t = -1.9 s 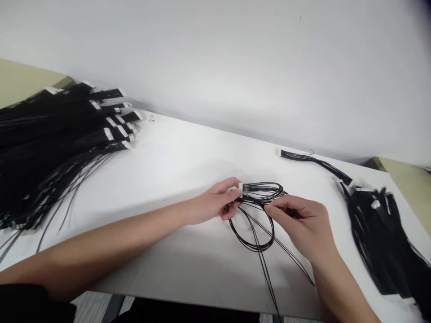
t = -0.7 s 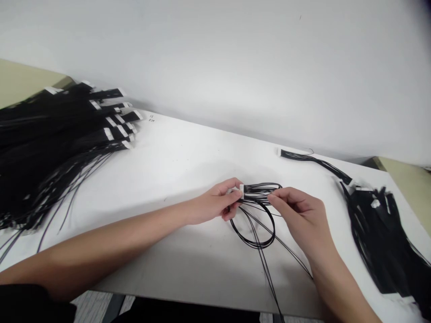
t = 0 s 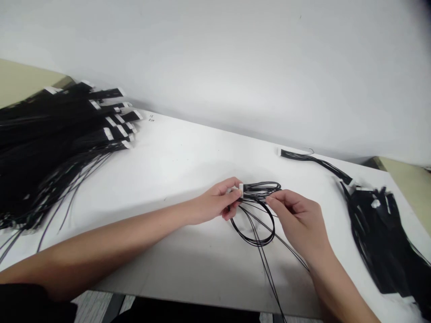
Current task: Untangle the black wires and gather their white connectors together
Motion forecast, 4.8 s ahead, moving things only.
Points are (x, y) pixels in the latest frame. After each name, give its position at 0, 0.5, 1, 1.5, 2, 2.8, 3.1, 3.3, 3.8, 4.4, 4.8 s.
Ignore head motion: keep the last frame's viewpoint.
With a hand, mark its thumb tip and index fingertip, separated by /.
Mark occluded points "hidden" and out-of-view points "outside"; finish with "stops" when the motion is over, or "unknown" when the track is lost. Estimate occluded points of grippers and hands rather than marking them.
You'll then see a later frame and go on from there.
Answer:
black wire harness with white connectors: (258, 198) (256, 198) (255, 200) (259, 188) (259, 185) (262, 188) (265, 195) (267, 198) (270, 208) (259, 185) (259, 191)
left hand: (244, 190)/(242, 196) (244, 190)/(242, 197) (245, 190)/(240, 198) (238, 179)/(229, 186) (236, 177)/(232, 185) (239, 181)/(235, 188) (239, 184)/(237, 193) (240, 187)/(238, 195) (242, 193)/(242, 200) (235, 176)/(234, 185) (239, 180)/(235, 187)
right hand: (269, 197)/(268, 207) (265, 198)/(263, 203) (265, 198)/(262, 200) (259, 199)/(269, 200) (264, 196)/(286, 199) (241, 217)/(240, 203) (243, 207)/(243, 212) (243, 206)/(245, 214) (247, 202)/(247, 212) (279, 216)/(277, 214) (302, 190)/(294, 187)

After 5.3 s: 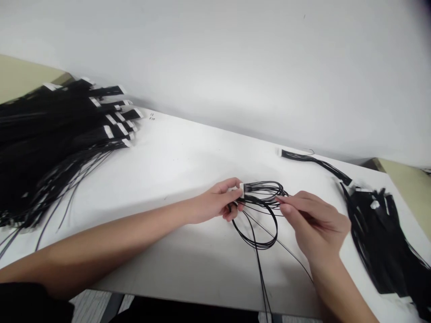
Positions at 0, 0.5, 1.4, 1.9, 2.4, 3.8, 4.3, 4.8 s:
black wire harness with white connectors: (260, 200) (261, 201) (261, 200) (260, 201) (261, 201) (257, 201) (259, 186) (258, 185)
left hand: (246, 188)/(240, 195) (246, 191)/(243, 199) (246, 190)/(243, 198) (247, 192)/(244, 198) (246, 192)/(243, 199) (245, 191)/(243, 199) (237, 176)/(233, 184) (236, 177)/(232, 183)
right hand: (283, 205)/(283, 200) (278, 206)/(281, 215) (275, 205)/(279, 214) (277, 203)/(280, 213) (277, 203)/(282, 214) (268, 200)/(266, 204) (272, 196)/(284, 199) (252, 205)/(252, 211)

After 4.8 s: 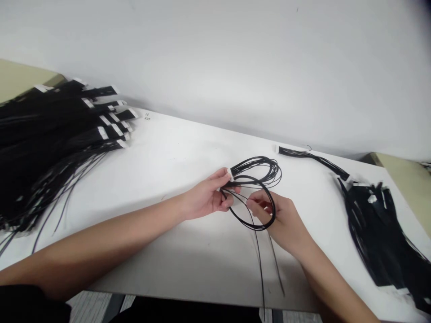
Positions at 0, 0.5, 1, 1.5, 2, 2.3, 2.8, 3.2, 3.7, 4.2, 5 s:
black wire harness with white connectors: (255, 182) (255, 181) (256, 183) (254, 183) (256, 186) (256, 187) (257, 192) stops
left hand: (233, 175)/(229, 181) (233, 174)/(226, 180) (235, 177)/(230, 183) (234, 175)/(231, 183) (235, 177)/(230, 184) (236, 178)/(229, 185) (239, 181)/(234, 189) (240, 182)/(236, 189) (241, 184)/(239, 191) (242, 185)/(242, 191) (242, 187)/(242, 194)
right hand: (249, 202)/(249, 208) (243, 209)/(245, 211) (242, 217)/(259, 215) (275, 203)/(277, 189) (330, 177)/(322, 173) (342, 176)/(328, 178) (276, 194)/(276, 200) (275, 196)/(275, 201) (275, 196)/(275, 203) (272, 197)/(272, 205) (267, 193)/(269, 200)

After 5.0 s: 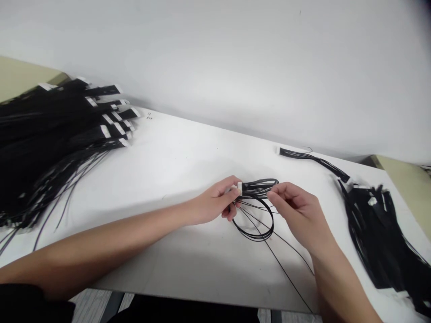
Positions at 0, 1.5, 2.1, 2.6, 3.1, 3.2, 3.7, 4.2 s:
black wire harness with white connectors: (257, 196) (251, 177) (258, 190) (258, 194) (255, 197) (255, 198) (251, 198) (239, 162)
left hand: (244, 188)/(243, 195) (231, 170)/(224, 179) (239, 180)/(230, 187) (244, 186)/(241, 193) (243, 190)/(241, 198) (244, 190)/(242, 198) (247, 189)/(242, 196) (222, 162)/(216, 169)
right hand: (269, 194)/(271, 202) (282, 198)/(277, 197) (349, 174)/(332, 170) (275, 204)/(271, 200) (266, 201)/(262, 200) (266, 201)/(261, 200) (258, 196)/(255, 199) (255, 209)/(248, 198)

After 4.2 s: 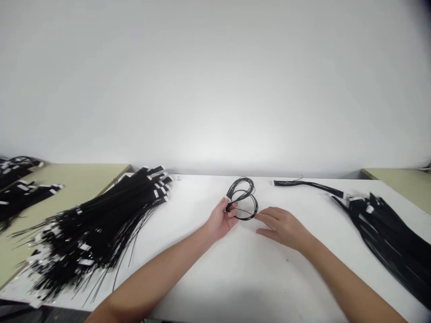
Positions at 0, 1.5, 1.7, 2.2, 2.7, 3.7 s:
black wire harness with white connectors: (242, 195) (258, 209) (259, 211) (261, 214) (259, 215) (315, 257)
left hand: (231, 197)/(229, 203) (243, 203)/(244, 208) (244, 205)/(247, 209) (247, 210)/(249, 214) (248, 212)/(251, 217) (271, 251)/(267, 241)
right hand: (262, 227)/(254, 219) (277, 205)/(279, 208) (267, 215)/(270, 220) (266, 214)/(270, 222) (262, 214)/(260, 218) (383, 228)/(381, 250)

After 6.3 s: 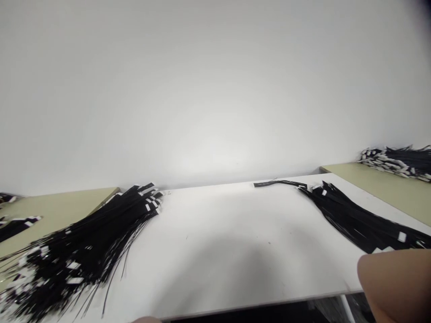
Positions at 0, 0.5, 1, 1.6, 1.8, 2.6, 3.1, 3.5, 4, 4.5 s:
black wire harness with white connectors: hidden hidden (123, 238) (110, 253) (112, 253) (128, 243) (127, 245) (134, 241) (145, 234) (139, 241)

